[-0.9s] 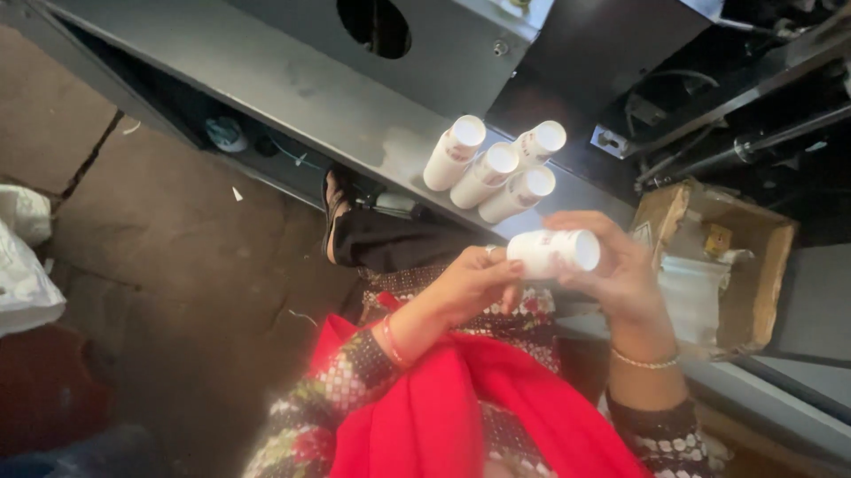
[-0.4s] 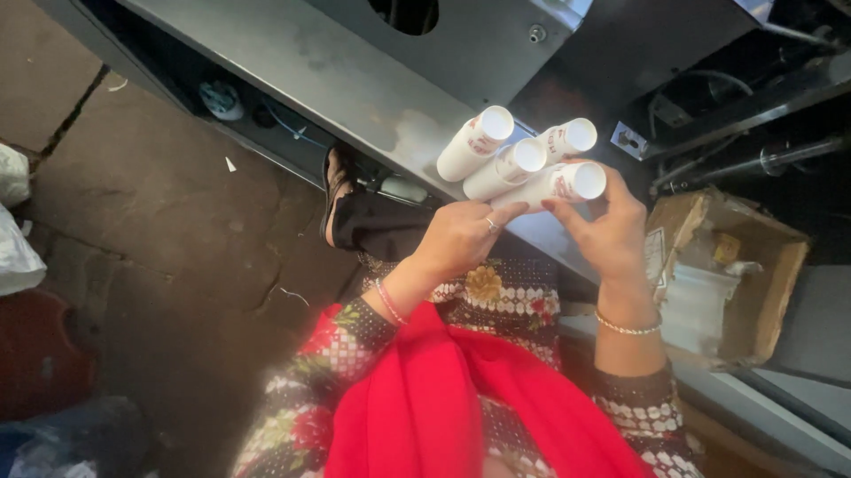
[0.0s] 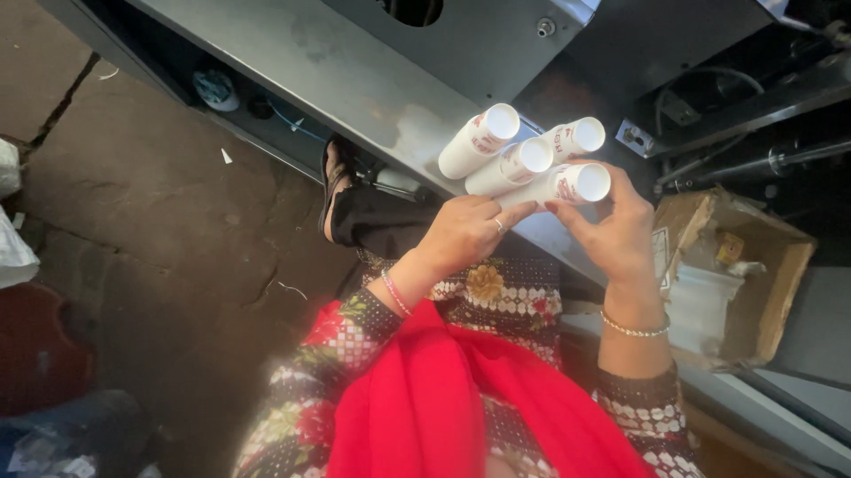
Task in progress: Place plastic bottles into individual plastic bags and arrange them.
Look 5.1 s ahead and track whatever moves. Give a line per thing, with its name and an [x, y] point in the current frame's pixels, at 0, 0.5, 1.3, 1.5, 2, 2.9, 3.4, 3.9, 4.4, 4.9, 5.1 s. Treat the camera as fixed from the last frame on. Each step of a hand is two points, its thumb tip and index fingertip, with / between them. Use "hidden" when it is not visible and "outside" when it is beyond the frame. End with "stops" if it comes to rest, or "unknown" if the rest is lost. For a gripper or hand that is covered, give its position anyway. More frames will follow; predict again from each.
short white stack of cups: [580, 183] [617, 187] stops
tall white bottle-like cup stack: [535, 195] [535, 195] [535, 195] [535, 195] [535, 195] [535, 195] [552, 181] [508, 267] [507, 313] [693, 406] hidden
clear plastic bag: hidden hidden [723, 260] [787, 239] [580, 288] [577, 320] [693, 205] [516, 294] [535, 318] [713, 409] hidden
left hand: [504, 221]/[535, 203] [509, 240]/[528, 226] [514, 247]/[533, 236] [522, 246]/[534, 235] [561, 253]/[554, 254] [551, 288]/[540, 286] [545, 179]/[550, 180] [523, 213]/[529, 207] [574, 294]/[572, 273] [546, 238]/[547, 240] [556, 254]/[556, 256]
right hand: [550, 202]/[577, 163] [602, 191]/[634, 182] [732, 254]/[730, 253] [808, 241]/[798, 242] [629, 296]/[608, 296] [546, 254]/[548, 255] [612, 188]/[615, 159] [558, 208]/[559, 203] [601, 259]/[609, 251] [707, 354]/[715, 356] [744, 274]/[740, 275]

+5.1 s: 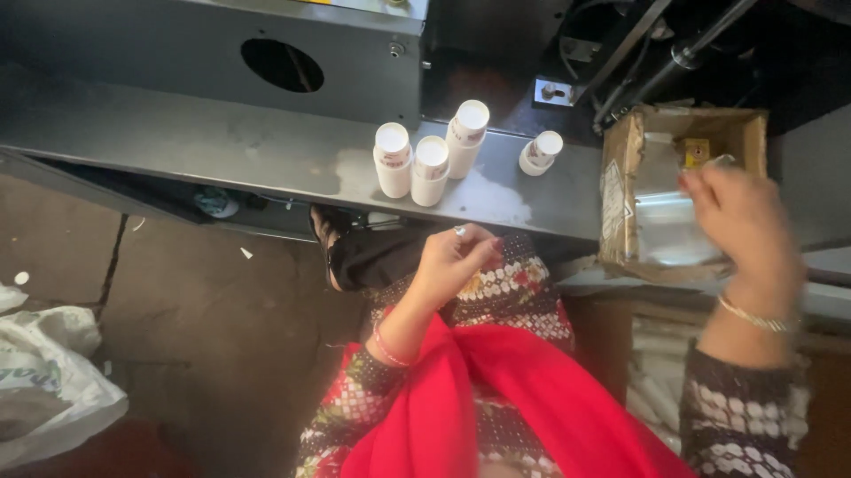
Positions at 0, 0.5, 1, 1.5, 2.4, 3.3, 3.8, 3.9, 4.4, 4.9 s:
tall white bottle-like cup stack: [465, 137] [465, 137] [465, 137] [465, 137] [465, 137] [465, 137] [474, 190] [474, 203] [488, 299] [477, 321]
clear plastic bag: hidden [662, 183] [523, 250] [501, 277] [499, 277] [493, 277] [494, 168] [487, 196] [485, 300] [473, 322]
left hand: [489, 243]/[494, 244] [472, 237]/[473, 240] [488, 227]/[488, 210] [477, 252]/[463, 264] [468, 262]/[476, 234] [479, 268]/[478, 262] [444, 195]/[446, 200] [441, 209]/[443, 211] [457, 208]/[460, 202] [519, 283]/[507, 268]
right hand: [685, 185]/[687, 186] [672, 163]/[675, 162] [558, 238]/[551, 237] [480, 153]/[489, 117] [478, 269]/[465, 243] [479, 232]/[483, 237] [482, 158]/[479, 158] [483, 171]/[476, 175] [476, 224]/[475, 219] [506, 304]/[509, 286]

